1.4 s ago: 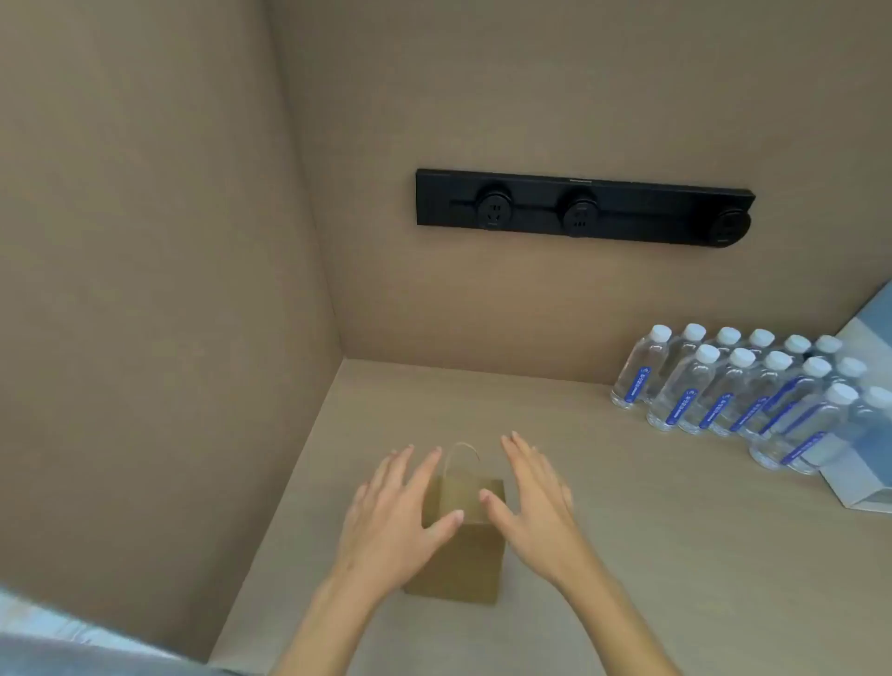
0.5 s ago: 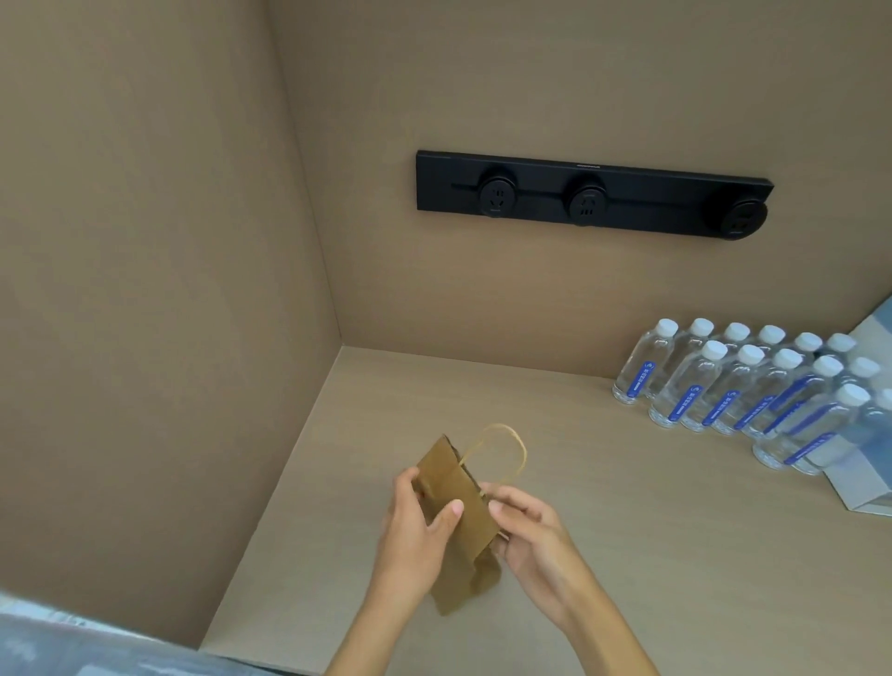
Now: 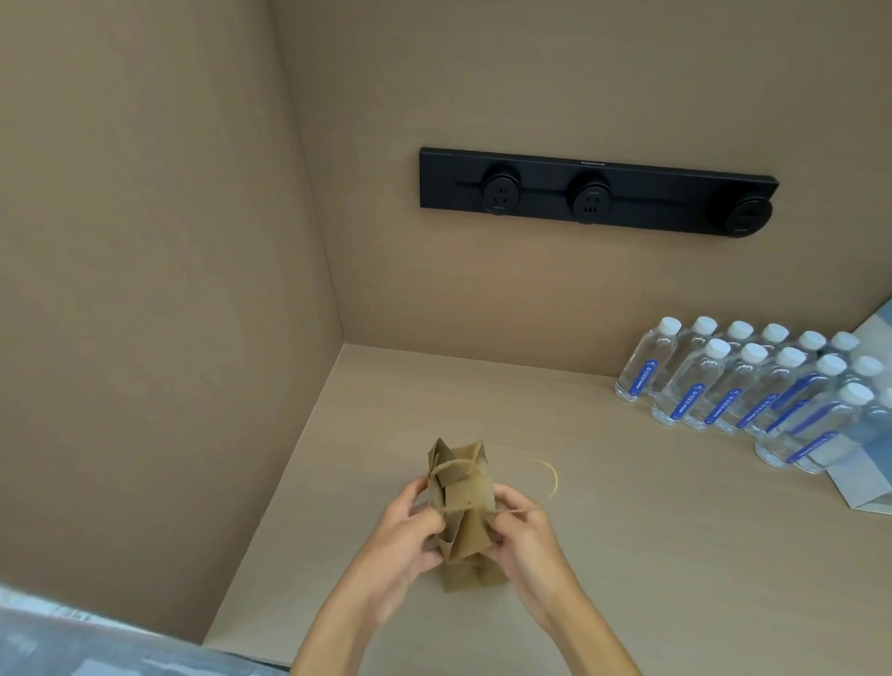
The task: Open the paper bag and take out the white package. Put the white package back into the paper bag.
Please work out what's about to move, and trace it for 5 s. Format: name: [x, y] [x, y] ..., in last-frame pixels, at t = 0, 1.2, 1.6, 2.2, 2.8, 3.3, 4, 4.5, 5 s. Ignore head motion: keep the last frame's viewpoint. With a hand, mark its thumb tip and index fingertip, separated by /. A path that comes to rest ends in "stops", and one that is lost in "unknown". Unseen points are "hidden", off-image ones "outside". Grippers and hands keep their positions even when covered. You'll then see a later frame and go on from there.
brown paper bag: [464, 518] [471, 500] [483, 507] [487, 512] [474, 513] [491, 509] [491, 509] [491, 509] [481, 516]
white package: hidden [459, 494] [466, 493] [456, 505] [481, 499] [505, 434] [519, 431] [539, 421] [490, 512]
left hand: [446, 525]/[451, 481] [438, 463]/[461, 442] [430, 520]/[443, 485] [429, 487]/[430, 469] [430, 455]/[447, 439] [487, 430]/[451, 368] [495, 429]/[504, 418] [453, 424]/[467, 420] [428, 523]/[446, 479]
right hand: [483, 523]/[463, 496] [506, 535]/[497, 538] [482, 533]/[475, 521] [463, 538]/[463, 530] [483, 475]/[470, 450] [532, 407]/[527, 381] [533, 420]/[535, 418] [535, 423]/[561, 429] [506, 519]/[501, 513]

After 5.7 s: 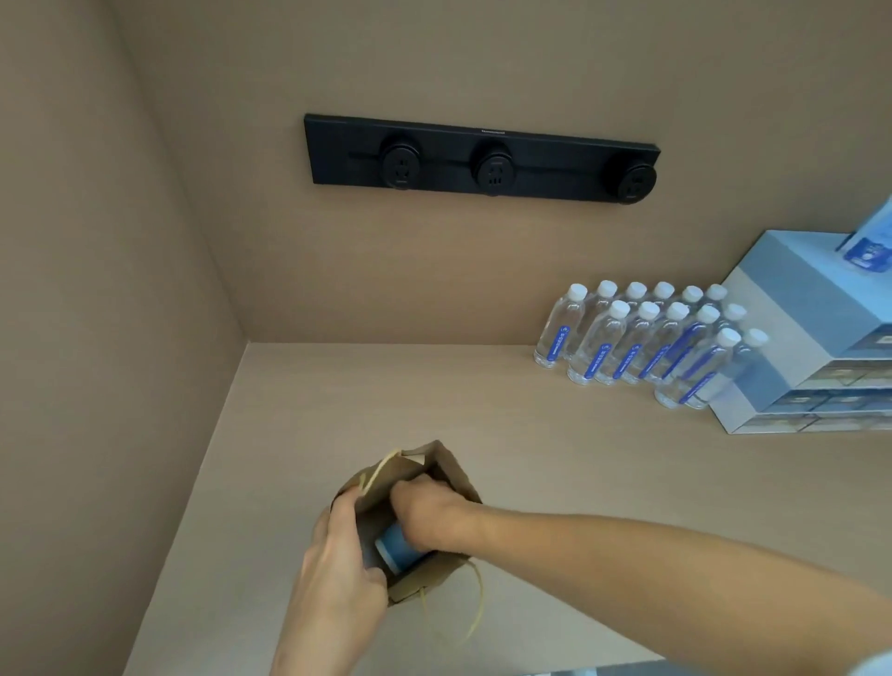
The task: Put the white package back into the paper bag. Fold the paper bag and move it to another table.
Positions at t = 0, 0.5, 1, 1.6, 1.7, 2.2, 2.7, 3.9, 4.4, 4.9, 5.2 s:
brown paper bag: [411, 527] [424, 548] [409, 527] [426, 522] [419, 523] [413, 507] [410, 511] [414, 507] [419, 525] [422, 530] [566, 562]
blue paper cup: [400, 548] [396, 547] [392, 546] [397, 550] [398, 550] [399, 522] [390, 533] [400, 512] hidden hidden hidden
left hand: [360, 573]/[362, 480] [374, 584]/[381, 490] [370, 571]/[374, 483] [376, 562]/[382, 476] [372, 558]/[377, 475] [367, 545]/[373, 468] [366, 531]/[369, 459] [330, 484]/[326, 456] [391, 511]/[393, 508] [393, 519]/[398, 515] [533, 538]/[536, 537]
right hand: [409, 525]/[411, 513] [401, 550]/[405, 537] [413, 536]/[407, 528] [396, 518]/[398, 506] [401, 510]/[397, 508] [430, 503]/[430, 509] [416, 503]/[428, 524] [506, 405]/[482, 414] [444, 494]/[445, 480] [456, 514]/[452, 514] [594, 555]/[592, 554]

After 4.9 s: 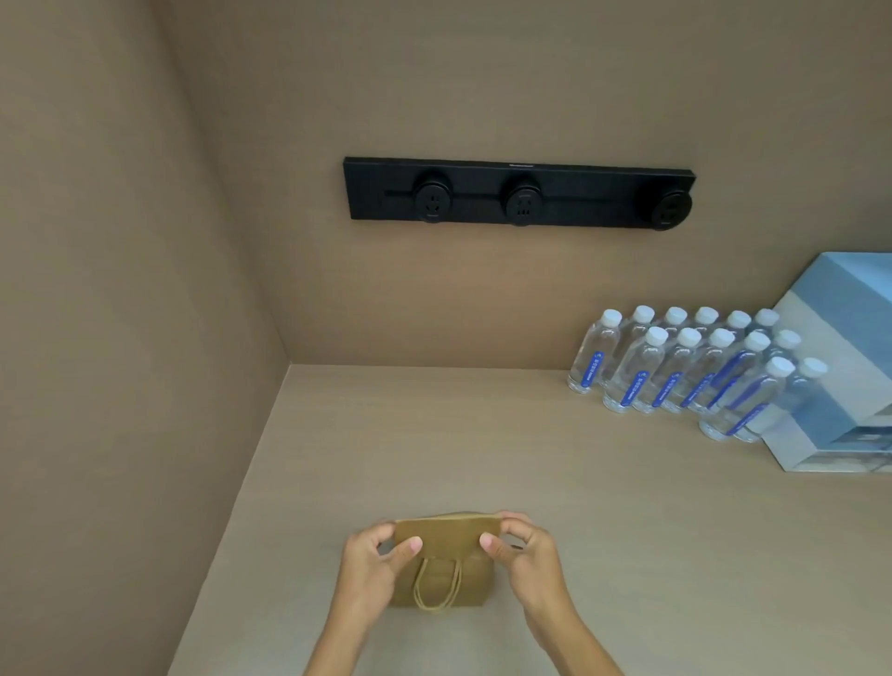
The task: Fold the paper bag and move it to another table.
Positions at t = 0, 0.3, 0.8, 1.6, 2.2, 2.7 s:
brown paper bag: [445, 559] [592, 605] outside outside outside outside
left hand: [418, 545]/[423, 542] [559, 576]/[562, 576] outside outside outside outside
right hand: [481, 545]/[477, 544] [625, 599]/[622, 598] outside outside outside outside

